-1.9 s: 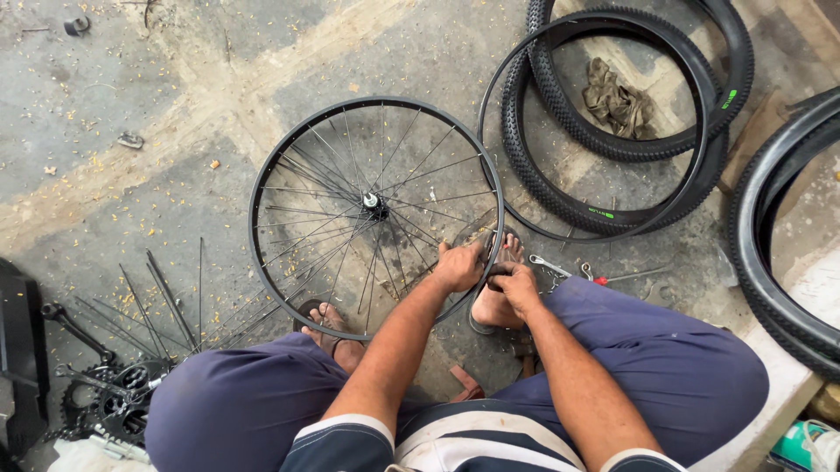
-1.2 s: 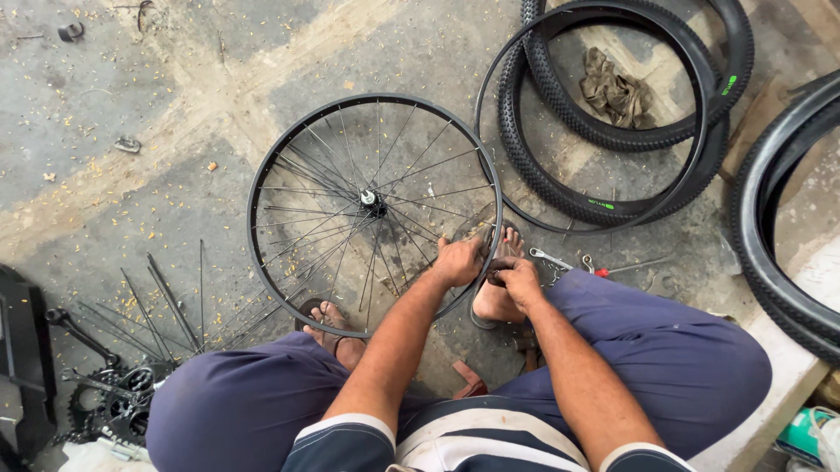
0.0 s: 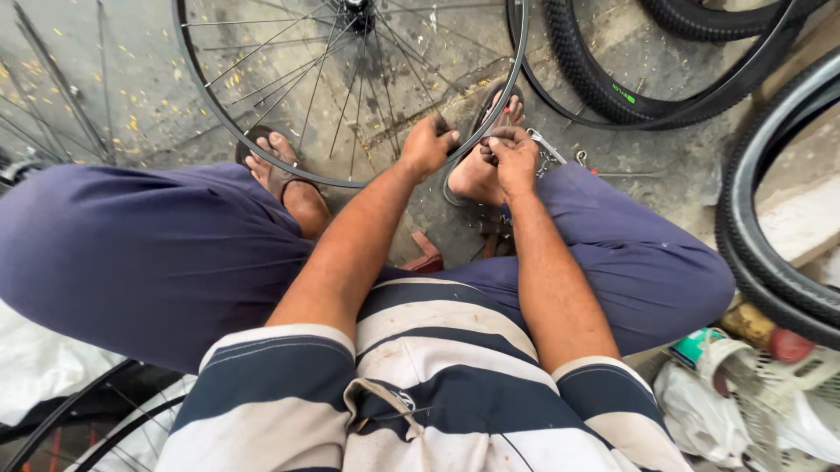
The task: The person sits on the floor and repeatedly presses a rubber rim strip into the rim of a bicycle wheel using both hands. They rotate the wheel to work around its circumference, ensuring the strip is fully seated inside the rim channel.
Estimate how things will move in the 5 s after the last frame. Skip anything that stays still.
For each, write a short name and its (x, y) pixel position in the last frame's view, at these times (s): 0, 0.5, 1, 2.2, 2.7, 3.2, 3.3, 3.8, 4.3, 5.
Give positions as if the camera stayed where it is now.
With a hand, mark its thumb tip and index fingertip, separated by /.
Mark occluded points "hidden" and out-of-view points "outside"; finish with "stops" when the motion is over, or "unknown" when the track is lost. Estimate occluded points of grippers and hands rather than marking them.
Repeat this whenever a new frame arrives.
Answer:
left hand: (460, 132)/(451, 129) (475, 133)/(464, 128) (474, 132)/(466, 128) (471, 122)/(459, 117) (470, 122)/(450, 110) (469, 131)/(452, 118) (469, 131)/(453, 120) (466, 133)/(453, 123) (467, 117)/(465, 104) (463, 131)/(471, 114)
right hand: (488, 133)/(491, 124) (482, 150)/(488, 143) (480, 149)/(496, 143) (471, 131)/(471, 127) (473, 144)/(479, 133) (477, 146)/(492, 136) (473, 150)/(488, 140) (471, 153)/(485, 146) (470, 147)/(477, 134) (460, 147)/(465, 141)

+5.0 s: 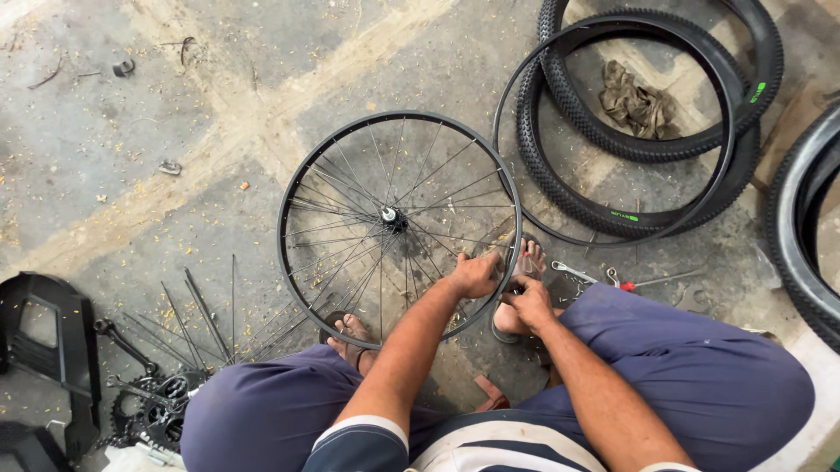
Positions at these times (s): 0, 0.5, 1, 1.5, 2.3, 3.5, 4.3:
black spoked bicycle wheel: (398, 228) (398, 229) (398, 230) (397, 231) (398, 231) (393, 201) (409, 203)
left hand: (496, 282)/(500, 266) (495, 285)/(498, 272) (498, 288)/(497, 274) (486, 285)/(490, 275) (486, 284)/(485, 279) (429, 176)/(427, 178) (427, 155)/(400, 122)
right hand: (498, 296)/(501, 289) (495, 299)/(499, 289) (493, 300)/(495, 289) (491, 296)/(494, 283) (488, 289)/(492, 280) (512, 248)/(515, 252) (442, 262)/(435, 229)

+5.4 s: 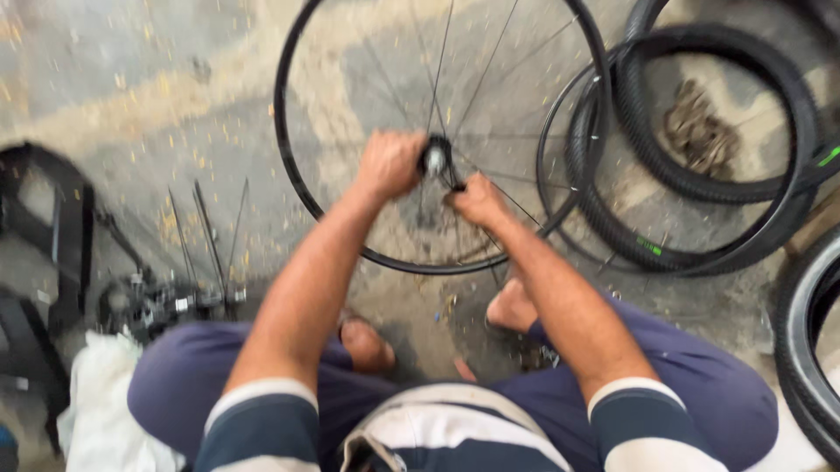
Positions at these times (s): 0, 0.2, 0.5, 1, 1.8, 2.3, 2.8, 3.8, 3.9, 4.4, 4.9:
black spoked bicycle wheel: (441, 128) (396, 148) (391, 163) (403, 178) (400, 178) (401, 179) (400, 178) (399, 179) (400, 181) (409, 219) (411, 220)
left hand: (416, 163)/(417, 153) (387, 154)/(392, 154) (394, 156)/(393, 158) (384, 168)/(391, 142) (411, 219)/(389, 196) (402, 214)/(394, 201) (409, 214)/(406, 208) (432, 239)/(425, 236) stops
right hand: (452, 200)/(462, 203) (464, 207)/(483, 207) (435, 246)/(458, 247) (401, 266)/(427, 280) (428, 195)/(436, 196) (421, 211)/(426, 207) (413, 234)/(416, 231) (446, 236)/(456, 209) (456, 233)/(464, 218) (487, 256)/(492, 264) (498, 254)/(506, 258)

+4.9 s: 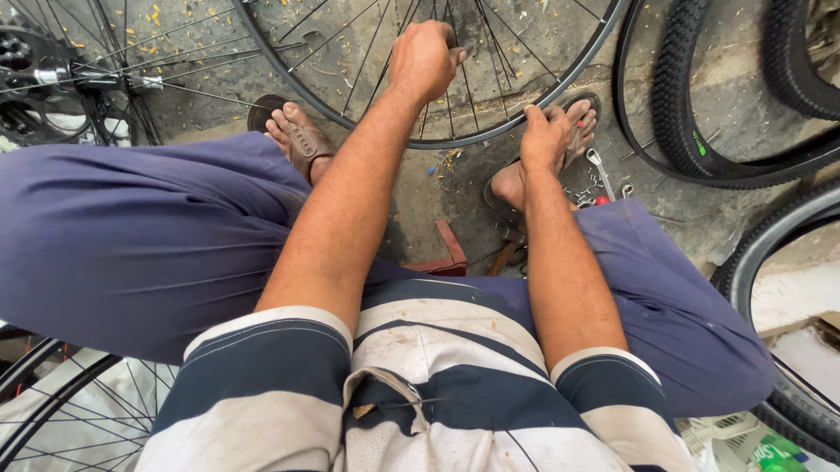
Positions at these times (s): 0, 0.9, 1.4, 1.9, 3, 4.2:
black spoked bicycle wheel: (430, 13) outside outside outside outside outside
left hand: (463, 52)/(451, 48) (485, 102)/(472, 85) (498, 79)/(489, 60) (516, 87)/(494, 67) (536, 106)/(523, 92) (541, 109)/(518, 86)
right hand: (530, 101)/(536, 108) (525, 72)/(531, 82) (556, 82)/(558, 69) (532, 113)/(526, 118) (541, 130)/(560, 129) (535, 129)/(548, 119)

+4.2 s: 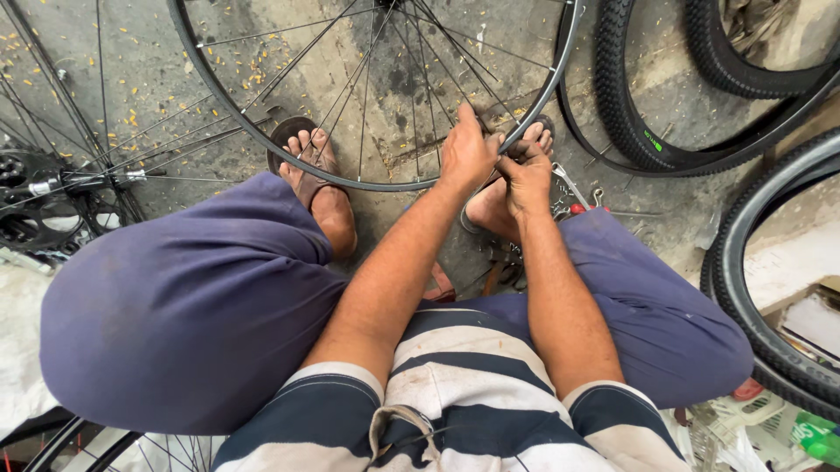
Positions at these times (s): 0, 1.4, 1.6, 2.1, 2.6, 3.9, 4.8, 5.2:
black spoked bicycle wheel: (381, 18) (377, 8) (376, 9) (379, 10) (383, 12) (398, 42) (405, 11) (404, 7)
left hand: (498, 135)/(473, 119) (493, 134)/(470, 117) (492, 135)/(466, 122) (462, 123)/(454, 100) (463, 142)/(449, 133) (482, 145)/(471, 133) (488, 153)/(472, 128) (487, 152)/(469, 127)
right hand: (496, 154)/(506, 143) (503, 150)/(505, 141) (503, 148)/(506, 141) (497, 143)/(502, 134) (503, 144)/(505, 131) (480, 165)/(485, 159) stops

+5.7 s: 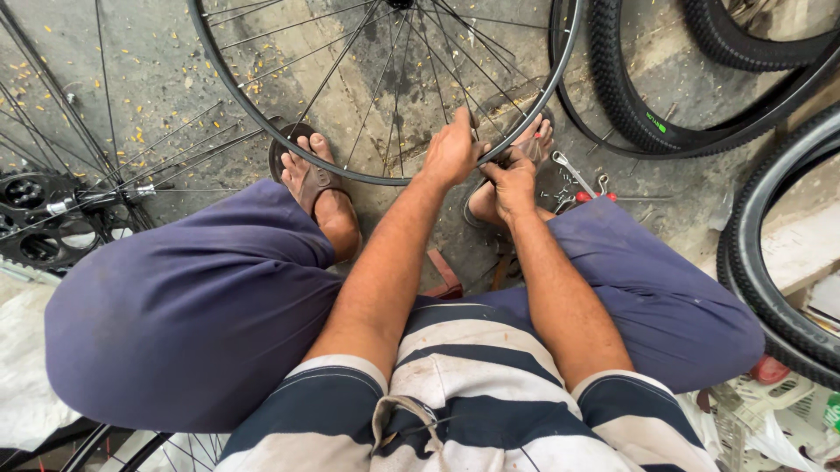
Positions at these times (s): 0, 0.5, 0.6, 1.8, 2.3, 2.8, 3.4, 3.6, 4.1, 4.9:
black spoked bicycle wheel: (391, 13) (390, 15) (390, 14) outside outside outside outside (346, 29) (336, 39) (343, 48)
left hand: (484, 147)/(465, 123) (484, 147)/(466, 120) (484, 147)/(465, 123) (400, 56)/(389, 49) (364, 43)/(362, 22) (357, 50)/(355, 39) (446, 145)/(435, 141) (455, 141)/(441, 140) (476, 117)/(463, 112) (482, 119)/(470, 114)
right hand: (478, 156)/(486, 150) (477, 155)/(486, 147) (478, 156)/(486, 147) (494, 125)/(531, 102) (487, 125)/(542, 100) (482, 120)/(520, 106) (486, 120)/(509, 112) (499, 101)/(498, 98) (517, 129)/(522, 125) (500, 142)/(510, 133)

